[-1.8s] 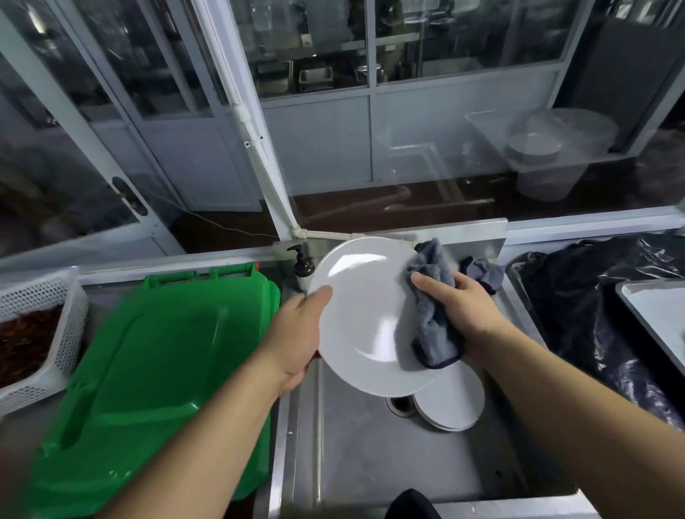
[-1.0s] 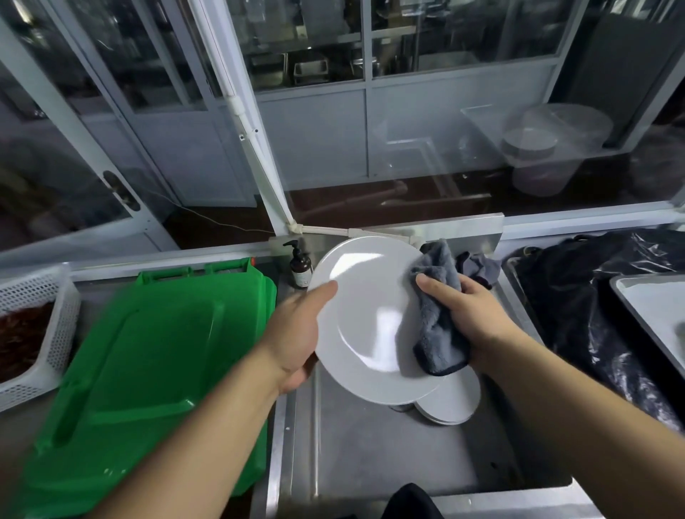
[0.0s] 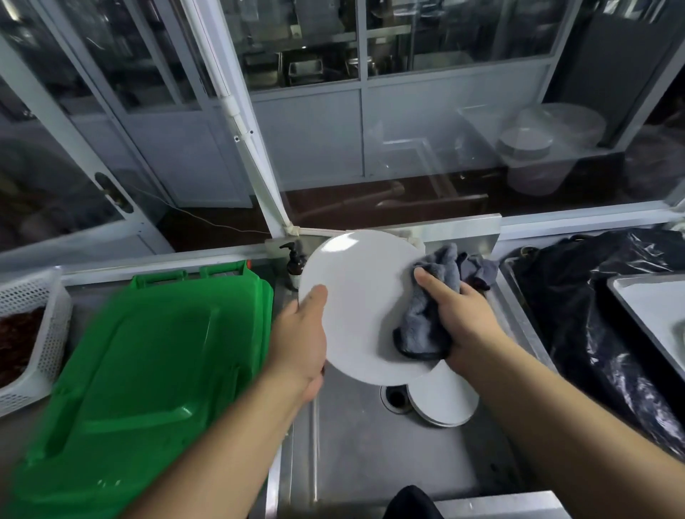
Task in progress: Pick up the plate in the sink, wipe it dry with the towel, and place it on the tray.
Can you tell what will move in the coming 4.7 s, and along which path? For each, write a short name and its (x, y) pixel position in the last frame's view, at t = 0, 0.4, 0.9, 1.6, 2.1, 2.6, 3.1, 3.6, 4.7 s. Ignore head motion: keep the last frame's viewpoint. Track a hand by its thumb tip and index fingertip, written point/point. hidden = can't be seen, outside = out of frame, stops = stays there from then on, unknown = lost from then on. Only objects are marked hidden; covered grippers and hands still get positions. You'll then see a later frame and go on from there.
white round plate: (372, 307) (372, 313) (364, 303) (363, 302) (401, 337) (387, 313) (379, 315) (380, 314) (362, 331)
gray towel: (427, 307) (418, 336) (406, 330) (401, 329) (380, 303) (405, 331) (423, 364) (439, 372) (436, 330)
left hand: (321, 289)/(332, 293) (343, 316)/(345, 311) (319, 306)/(339, 306) (333, 293)/(338, 277) (360, 320)/(368, 301) (395, 354)/(389, 291) (402, 357)/(395, 292) (331, 308)/(331, 310) (332, 324)/(332, 308)
right hand: (413, 272)/(415, 281) (411, 301)/(409, 306) (407, 292)/(409, 299) (398, 311)/(398, 297) (369, 298)/(364, 259) (395, 263)/(374, 310) (418, 293)/(394, 307) (434, 294)/(407, 291) (416, 300)/(402, 299)

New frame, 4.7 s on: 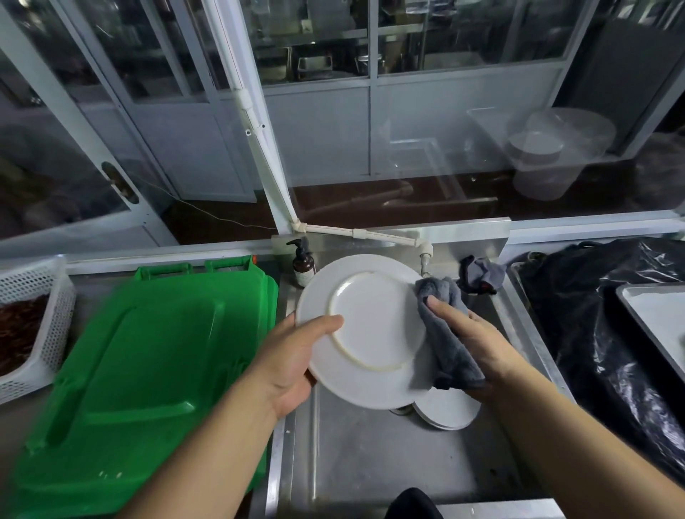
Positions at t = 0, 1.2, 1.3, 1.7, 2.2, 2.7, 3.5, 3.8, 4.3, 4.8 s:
white round plate: (372, 332) (376, 308) (380, 311) (388, 325) (390, 331) (385, 310) (381, 315) (392, 315) (399, 341) (402, 324)
gray towel: (448, 334) (433, 338) (443, 336) (458, 319) (463, 339) (443, 346) (432, 354) (445, 342) (392, 308) (433, 290)
left hand: (343, 324)/(342, 308) (358, 313)/(343, 296) (373, 324)/(359, 298) (345, 291)/(351, 283) (341, 293)/(355, 290) (353, 309)/(362, 296) (362, 308)/(370, 303) (376, 326)/(386, 327) (383, 329)/(403, 322) (405, 349)/(404, 363)
right hand: (429, 302)/(414, 301) (425, 299)/(396, 302) (432, 298)/(401, 302) (440, 282)/(415, 290) (442, 302)/(418, 307) (444, 303)/(411, 303) (425, 312)/(406, 324) (443, 311)/(440, 306) (367, 307)/(365, 268) (432, 238)/(418, 249)

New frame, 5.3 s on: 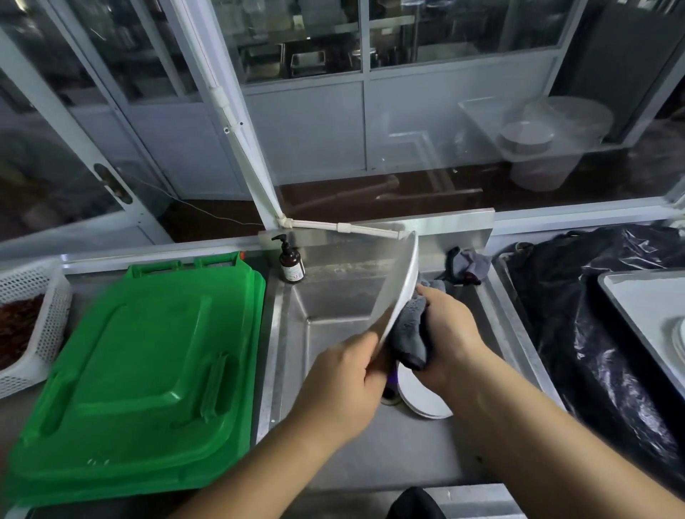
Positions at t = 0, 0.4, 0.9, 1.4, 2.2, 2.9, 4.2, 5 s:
white round plate: (396, 294) (423, 290) (403, 318) (364, 336) outside hidden outside outside
gray towel: (412, 330) (464, 330) (473, 371) (431, 428) outside hidden outside outside
left hand: (376, 359)/(375, 359) (401, 337)/(434, 293) (368, 380)/(413, 336) (286, 326)/(294, 308) outside unknown
right hand: (404, 293)/(391, 296) (476, 238)/(424, 272) (452, 319)/(423, 310) (409, 366)/(395, 356) outside unknown

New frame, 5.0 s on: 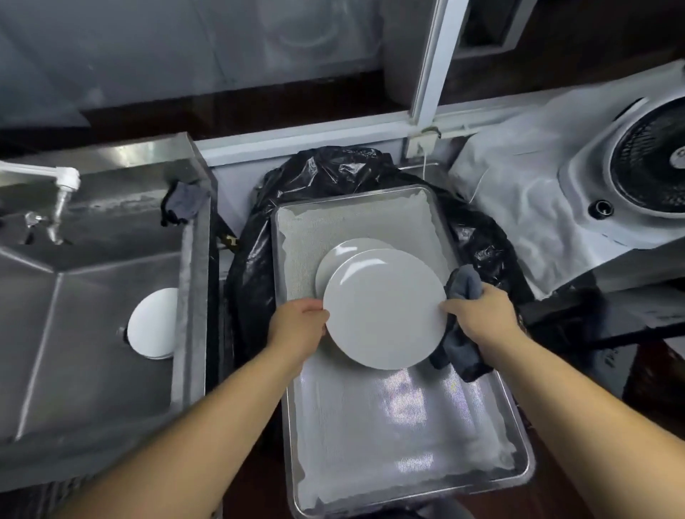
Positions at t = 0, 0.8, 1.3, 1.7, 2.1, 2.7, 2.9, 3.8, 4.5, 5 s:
white round plate: (385, 308) (366, 287) (363, 286) (368, 270) stops
gray towel: (461, 324) (424, 295) (424, 298) (453, 328) (426, 352) (219, 492) outside outside (70, 353) (127, 361)
left hand: (323, 319)/(335, 307) (310, 292)/(317, 303) (311, 287)/(320, 291) (322, 333)/(322, 321) (317, 393)/(311, 367) outside outside outside outside (52, 366)/(62, 368)
right hand: (445, 311)/(457, 307) (417, 276)/(420, 277) (417, 276)/(421, 277) (445, 305)/(454, 308) (431, 364)/(433, 357) (247, 511)/(236, 482) outside (11, 446)/(5, 440) (68, 362)/(79, 355) (124, 349)/(136, 346)

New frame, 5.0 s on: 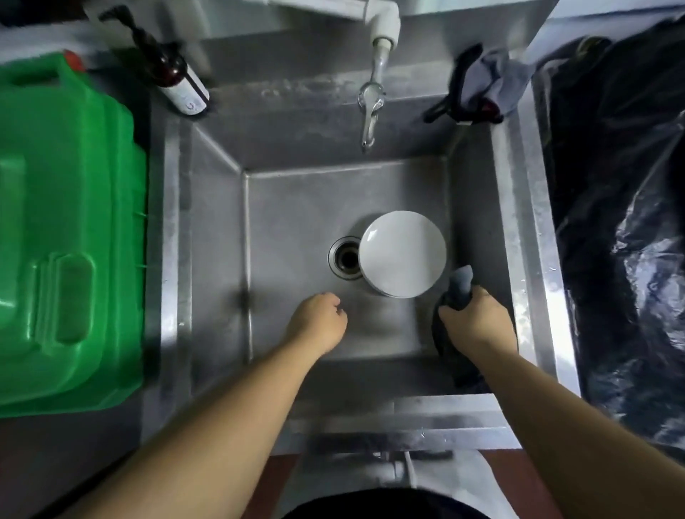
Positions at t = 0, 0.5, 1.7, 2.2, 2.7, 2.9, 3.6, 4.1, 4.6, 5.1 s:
gray towel: (454, 321) (447, 303) (440, 334) (437, 277) (439, 228) (401, 196) (385, 174) outside (540, 72) (495, 136)
white round plate: (402, 254) (402, 254) (368, 263) (358, 281) (437, 202) (536, 200) (297, 139) (359, 213) (335, 198) (304, 201)
left hand: (335, 309)/(335, 309) (364, 271)/(364, 267) (350, 278)/(350, 265) (321, 318)/(315, 259) (385, 292)/(384, 181) (406, 288)/(421, 207) (257, 267)/(224, 131) (238, 357)/(220, 234) (176, 392)/(148, 194) unknown
right hand: (445, 305)/(460, 303) (437, 300)/(448, 299) (444, 310)/(450, 308) (444, 250)/(438, 224) (410, 223)/(393, 113) (334, 253)/(286, 112) (322, 158)/(322, 123) (162, 28)/outside outside/(440, 19) outside/(443, 30)

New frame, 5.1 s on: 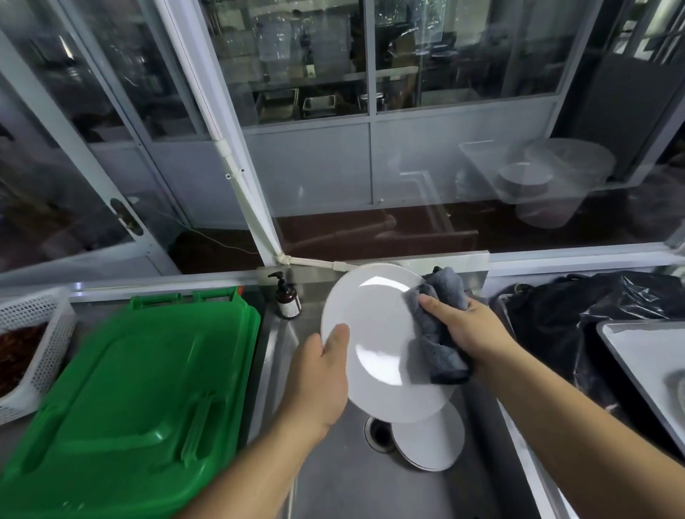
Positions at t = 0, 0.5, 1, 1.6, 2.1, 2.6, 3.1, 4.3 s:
gray towel: (442, 326) (444, 349) (417, 365) (448, 332) (452, 354) (433, 355) (465, 343) (431, 373)
white round plate: (390, 342) (380, 336) (375, 314) (385, 323) (391, 334) (383, 319) (397, 346) (398, 319)
left hand: (341, 323)/(354, 336) (342, 321)/(347, 319) (325, 321)/(345, 330) (335, 294)/(343, 307) (350, 323)/(359, 316) (336, 312)/(354, 327) (359, 311)/(371, 319) (357, 322)/(373, 341)
right hand: (420, 294)/(424, 302) (425, 319)/(425, 320) (407, 325)/(396, 332) (431, 301)/(430, 298) (435, 324)/(433, 320) (417, 320)/(408, 325) (439, 319)/(440, 318) (425, 332)/(412, 339)

